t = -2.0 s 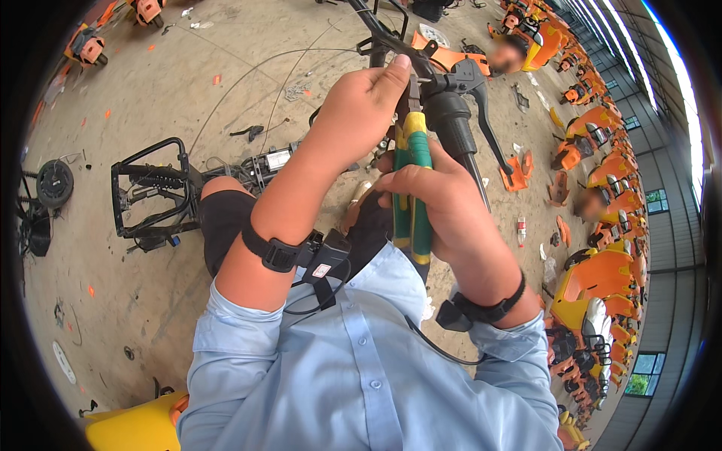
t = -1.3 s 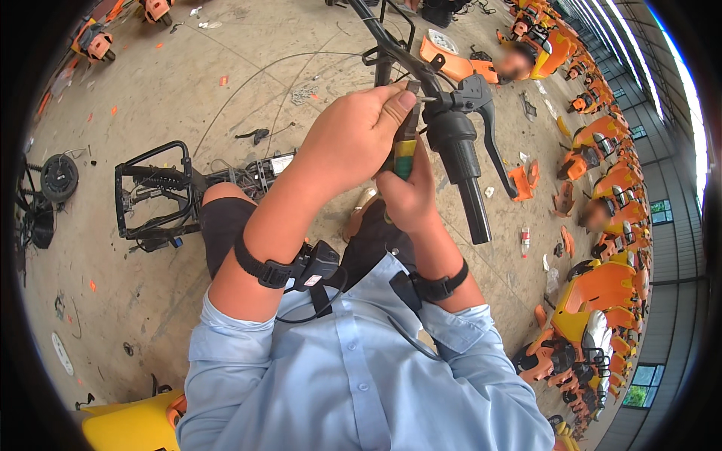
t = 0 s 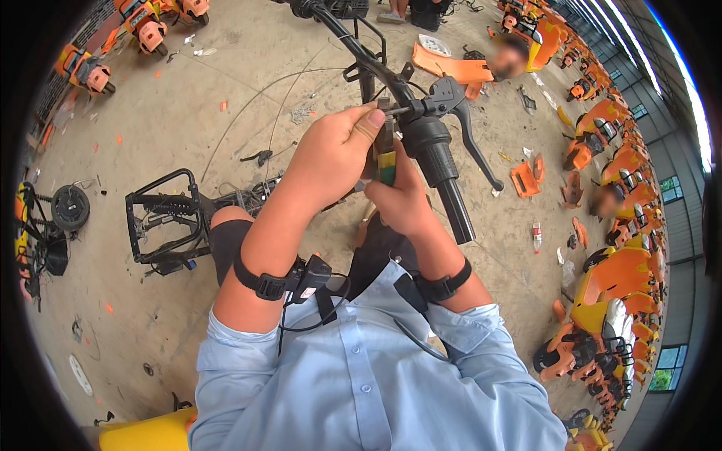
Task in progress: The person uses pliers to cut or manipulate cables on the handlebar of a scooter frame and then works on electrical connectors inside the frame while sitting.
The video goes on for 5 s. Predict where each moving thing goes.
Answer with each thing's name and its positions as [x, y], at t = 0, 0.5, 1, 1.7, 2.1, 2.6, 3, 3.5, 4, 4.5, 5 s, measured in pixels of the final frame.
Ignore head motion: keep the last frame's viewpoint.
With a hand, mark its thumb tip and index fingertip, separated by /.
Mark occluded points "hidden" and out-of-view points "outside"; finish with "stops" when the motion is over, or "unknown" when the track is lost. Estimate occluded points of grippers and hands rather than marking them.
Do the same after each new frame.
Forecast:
green and yellow pliers: [386, 156] [383, 154] [381, 158] [385, 160] [421, 231] [472, 108] [472, 106] [468, 108] [447, 186] [397, 240] [390, 244]
left hand: [378, 114]/[382, 117] [384, 112]/[385, 122] [380, 117]/[384, 117] [376, 120]/[367, 113] [377, 121]/[369, 121] [375, 114]/[368, 140] [378, 120]/[366, 142] [384, 120]/[365, 127] [382, 124]/[368, 132] [380, 128]/[373, 117] [384, 126]/[373, 119]
right hand: [371, 181]/[368, 151] [372, 179]/[370, 145] [369, 185]/[364, 155] [381, 200]/[370, 169] [416, 257]/[405, 227] [459, 98]/[449, 106] [451, 99]/[447, 107] [451, 100]/[448, 111] [453, 149]/[438, 153] [391, 265]/[373, 245] [389, 280]/[365, 247]

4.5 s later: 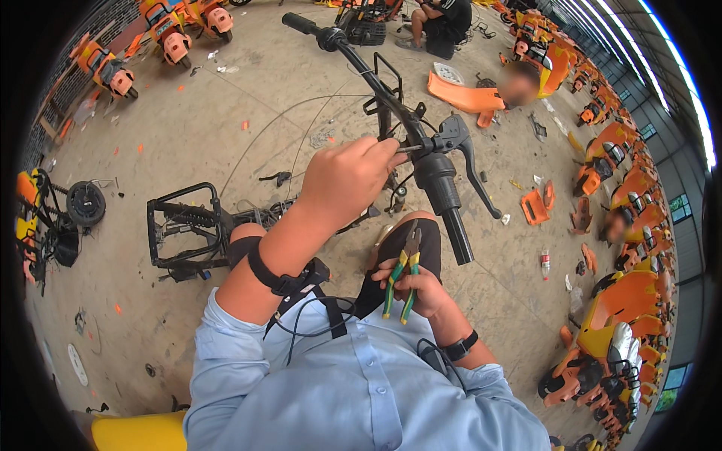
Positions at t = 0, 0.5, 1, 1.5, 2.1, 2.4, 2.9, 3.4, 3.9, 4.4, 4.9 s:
green and yellow pliers: [407, 263] [401, 265] [396, 222] [399, 214] [397, 213] [396, 213] [395, 212] [393, 209] [389, 189] [396, 194] [388, 179]
left hand: [396, 160]/[390, 150] [399, 159]/[390, 152] [400, 154]/[403, 140] [384, 155]/[398, 137] [388, 155]/[390, 146] [387, 158]/[389, 147] [384, 155]/[385, 143] [385, 156]/[386, 146] [385, 161]/[385, 148] stops
right hand: [401, 285]/[385, 267] [399, 298]/[378, 267] [380, 254]/[374, 220] [395, 245]/[380, 207] [387, 242]/[378, 204] [386, 242]/[377, 206] [386, 242]/[376, 206] [383, 238]/[374, 205] [375, 214]/[373, 183] [378, 219]/[375, 205] [370, 196]/[373, 172]

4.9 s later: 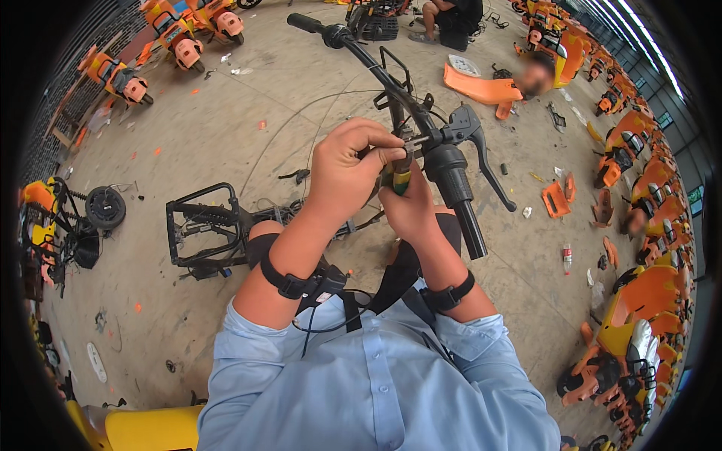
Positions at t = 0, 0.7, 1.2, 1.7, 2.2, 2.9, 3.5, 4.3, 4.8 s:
green and yellow pliers: [402, 174] [398, 159] [406, 180] [400, 159] [394, 158] [391, 164] [397, 179] [402, 183] [396, 159]
left hand: [398, 156]/[396, 147] [400, 150]/[394, 142] [402, 151]/[394, 143] [395, 150]/[386, 147] [399, 146]/[389, 145] [391, 137]/[383, 139] [393, 136]/[386, 143] [400, 144]/[388, 148] [398, 138]/[390, 144]
right hand: [384, 191]/[387, 167] [366, 153]/[374, 130] [391, 199]/[389, 183] [383, 168]/[387, 141] [383, 159]/[382, 141] [380, 172]/[382, 149] [392, 202]/[386, 174] [398, 208]/[388, 184] [379, 159]/[383, 144]

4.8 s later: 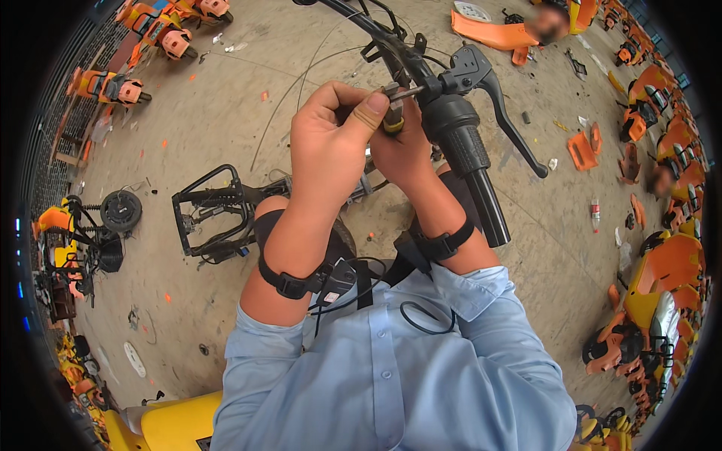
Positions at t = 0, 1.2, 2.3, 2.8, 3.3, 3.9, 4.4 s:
green and yellow pliers: [394, 117] [408, 141] [401, 137] [398, 116] [408, 142] [401, 128] [396, 132]
right hand: [373, 119]/[375, 101] [401, 170]/[391, 141] [394, 160]/[384, 128] [382, 119]/[380, 96] [399, 162]/[390, 137] [384, 143]/[378, 122] [379, 146]/[377, 118]

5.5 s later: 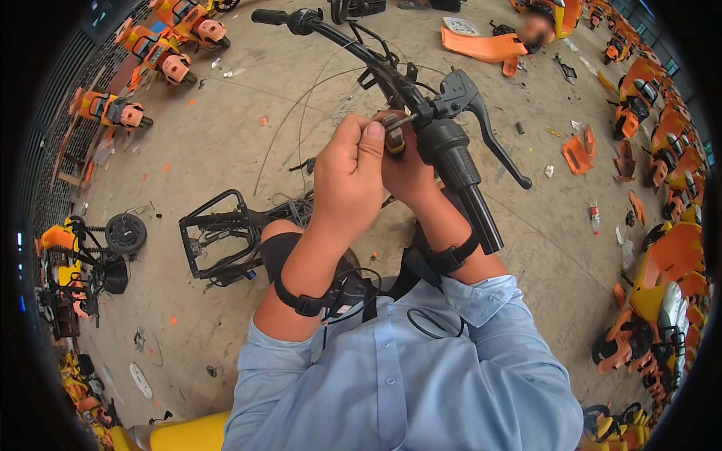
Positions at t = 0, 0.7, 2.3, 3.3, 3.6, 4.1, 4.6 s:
green and yellow pliers: [395, 140] [412, 168] [389, 139] [446, 210] [508, 109] [494, 101] [493, 100]
left hand: [378, 125]/[380, 142] [388, 130]/[383, 146] [374, 115]/[384, 136] [381, 123]/[381, 129] [399, 133]/[392, 114] [399, 124]/[394, 131] [396, 116]/[399, 143]
right hand: [378, 149]/[376, 122] [399, 188]/[393, 169] [366, 144]/[372, 123] [458, 218]/[453, 204] [496, 91]/[482, 105] [465, 90]/[457, 93] [466, 85]/[469, 105]

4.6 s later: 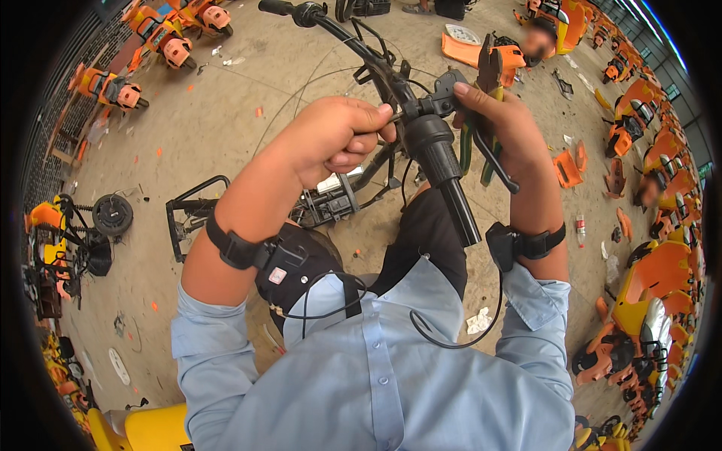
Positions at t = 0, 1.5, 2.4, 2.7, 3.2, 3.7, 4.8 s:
metal hex key: [396, 117] [392, 116] [391, 114] [391, 113] hidden hidden [402, 98]
left hand: [389, 108]/[389, 134] [403, 113]/[394, 122] [400, 106]/[384, 120] [403, 109]/[391, 117] [401, 99]/[385, 113] [395, 90]/[382, 100] [414, 106]/[409, 92]
right hand: [460, 85]/[461, 105] [461, 86]/[461, 103] [462, 85]/[461, 103] [461, 84]/[460, 101] [460, 80]/[456, 93] stops

